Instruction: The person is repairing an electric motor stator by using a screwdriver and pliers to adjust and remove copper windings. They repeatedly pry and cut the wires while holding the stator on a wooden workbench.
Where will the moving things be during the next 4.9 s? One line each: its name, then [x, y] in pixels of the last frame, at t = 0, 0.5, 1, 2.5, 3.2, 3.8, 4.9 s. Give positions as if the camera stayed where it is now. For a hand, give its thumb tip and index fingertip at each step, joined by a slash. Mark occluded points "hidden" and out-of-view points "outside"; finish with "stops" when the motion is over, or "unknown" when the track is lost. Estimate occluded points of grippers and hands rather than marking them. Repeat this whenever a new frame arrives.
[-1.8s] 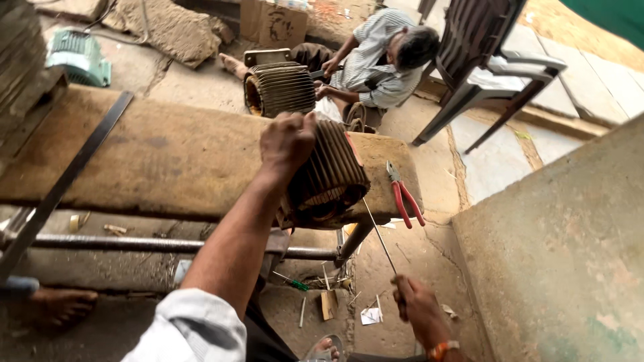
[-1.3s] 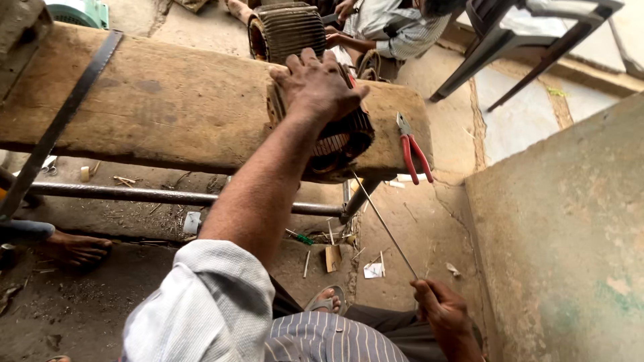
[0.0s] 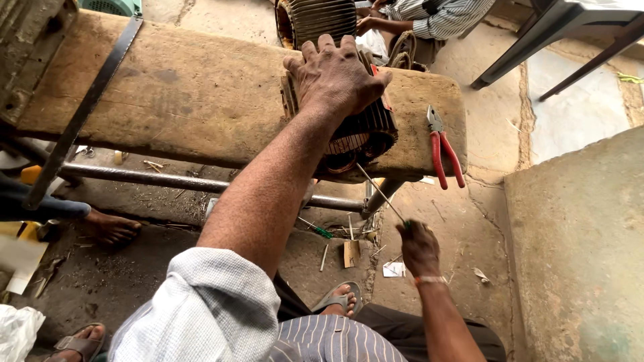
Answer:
long green-handled screwdriver: [389, 203] [393, 194] [412, 196] [348, 220] [395, 214] [358, 207] [417, 208]
right hand: [399, 228]/[405, 230] [404, 217]/[413, 215] [433, 216]/[441, 217] [364, 276]/[360, 284] [426, 242]/[448, 257] [366, 243]/[375, 253] [448, 240]/[466, 246]

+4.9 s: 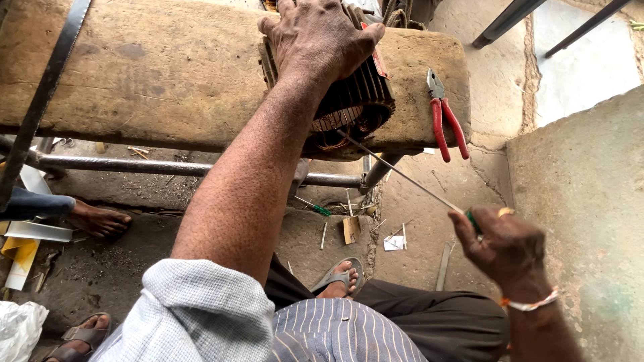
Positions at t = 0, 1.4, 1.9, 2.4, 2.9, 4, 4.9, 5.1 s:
long green-handled screwdriver: [419, 185] [426, 170] [386, 174] [373, 141] [425, 228] [376, 219] [385, 180] [391, 213]
left hand: [374, 31]/outside [377, 34]/outside [375, 31]/outside [370, 25]/outside [368, 30]/outside [386, 30]/[346, 11] [385, 29]/[347, 8] [380, 31]/[342, 9]
right hand: [451, 218]/[471, 224] [458, 202]/[465, 204] [411, 221]/[417, 204] [390, 168]/[392, 152] [477, 276]/[480, 258] [389, 280]/[394, 250] [414, 206]/[394, 183] [432, 274]/[421, 250]

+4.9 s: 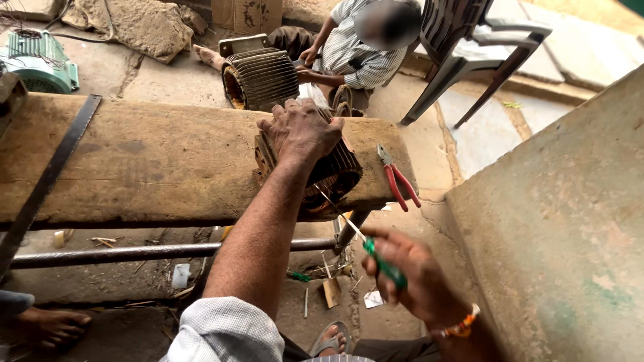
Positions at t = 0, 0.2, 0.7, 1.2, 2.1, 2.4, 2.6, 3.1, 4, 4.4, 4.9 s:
long green-handled screwdriver: [357, 231] [366, 261] [373, 185] [353, 172] stops
red-handled pliers: [394, 176] [394, 176] [394, 176] [388, 175] [354, 229] [350, 226] [351, 224] [349, 226] [340, 215] [343, 208] [335, 245]
left hand: [340, 123]/[311, 110] [337, 124]/[306, 111] [337, 124]/[301, 105] [330, 121]/[298, 107] [330, 123]/[299, 107] [332, 123]/[302, 109] [332, 123]/[300, 108] [333, 123]/[302, 110] [333, 124]/[302, 108] [331, 124]/[299, 111] [333, 121]/[304, 107]
right hand: [384, 249]/[364, 235] [410, 312]/[396, 293] [380, 222]/[385, 200] [386, 205]/[401, 195] [374, 257]/[354, 253] [365, 245]/[339, 238] [348, 253]/[339, 250] [351, 258]/[346, 258] [336, 230]/[326, 236] [362, 206]/[351, 218] [346, 286]/[338, 253]

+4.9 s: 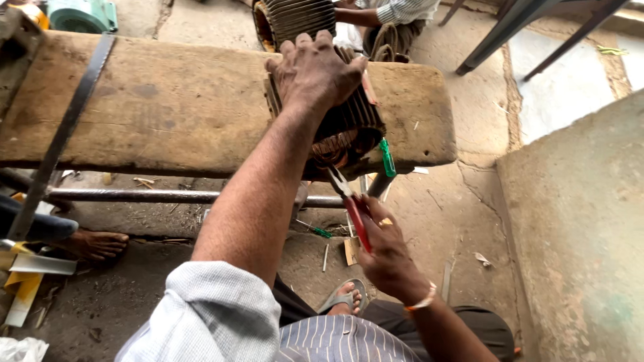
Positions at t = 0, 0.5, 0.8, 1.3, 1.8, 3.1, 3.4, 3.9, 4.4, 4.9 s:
red-handled pliers: [351, 206] [333, 190] [336, 184] [341, 194] [340, 183] [350, 176] [347, 187] [343, 218] [344, 184] [383, 227]
right hand: [362, 249]/[357, 214] [326, 228]/[339, 202] [333, 221]/[342, 220] [338, 226]/[350, 210] [338, 210]/[337, 209] [365, 206]/[352, 195] [359, 220]/[353, 206] [368, 246]/[353, 239] [361, 193]/[338, 188] [407, 248]/[388, 234]

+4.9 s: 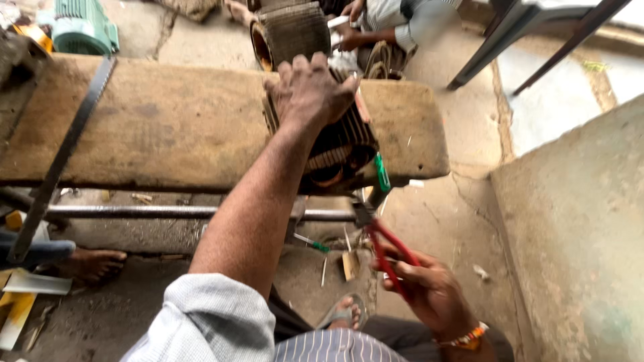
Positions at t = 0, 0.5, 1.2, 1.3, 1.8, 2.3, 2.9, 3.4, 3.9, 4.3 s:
long green-handled screwdriver: [375, 144] [375, 144] [376, 194] [382, 204] [379, 216] [375, 232] [361, 207] [350, 215] [324, 244] [379, 241]
red-handled pliers: [380, 238] [416, 138] [414, 147] stops
left hand: [354, 82]/[323, 69] [349, 76]/[317, 57] [358, 79]/[328, 67] [361, 81]/[326, 63] [345, 71]/[307, 54] [345, 81]/[314, 68] [344, 81]/[312, 66] [340, 78]/[309, 64] [343, 77]/[312, 65] [345, 80]/[315, 64]
right hand: [404, 260]/[385, 246] [402, 159]/[414, 150] [393, 204]/[383, 203] [394, 219]/[384, 225] [403, 287]/[397, 287] [381, 264]/[387, 263] [366, 231]/[376, 232] [352, 246]/[358, 244] [315, 273]/[306, 290] [421, 285]/[415, 286]

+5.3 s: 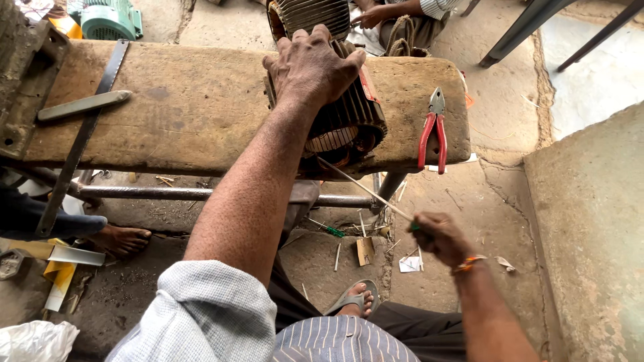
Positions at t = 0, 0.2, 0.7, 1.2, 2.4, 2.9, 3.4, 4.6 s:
long green-handled screwdriver: [380, 199] [379, 196] [373, 188] [401, 183] [350, 206] [340, 189] [379, 183] [429, 207]
left hand: [357, 54]/[327, 38] [354, 54]/[325, 38] [358, 54]/[324, 36] [359, 54]/[327, 39] [363, 52]/[332, 37] [365, 47]/[340, 35] [362, 39]/[338, 30] [371, 49]/[339, 28]
right hand: [418, 216]/[412, 231] [418, 219]/[412, 228] [401, 200]/[402, 225] [445, 183]/[452, 204] [363, 224]/[363, 243] [340, 233]/[344, 239] [415, 218]/[409, 222] [462, 254]/[477, 238]

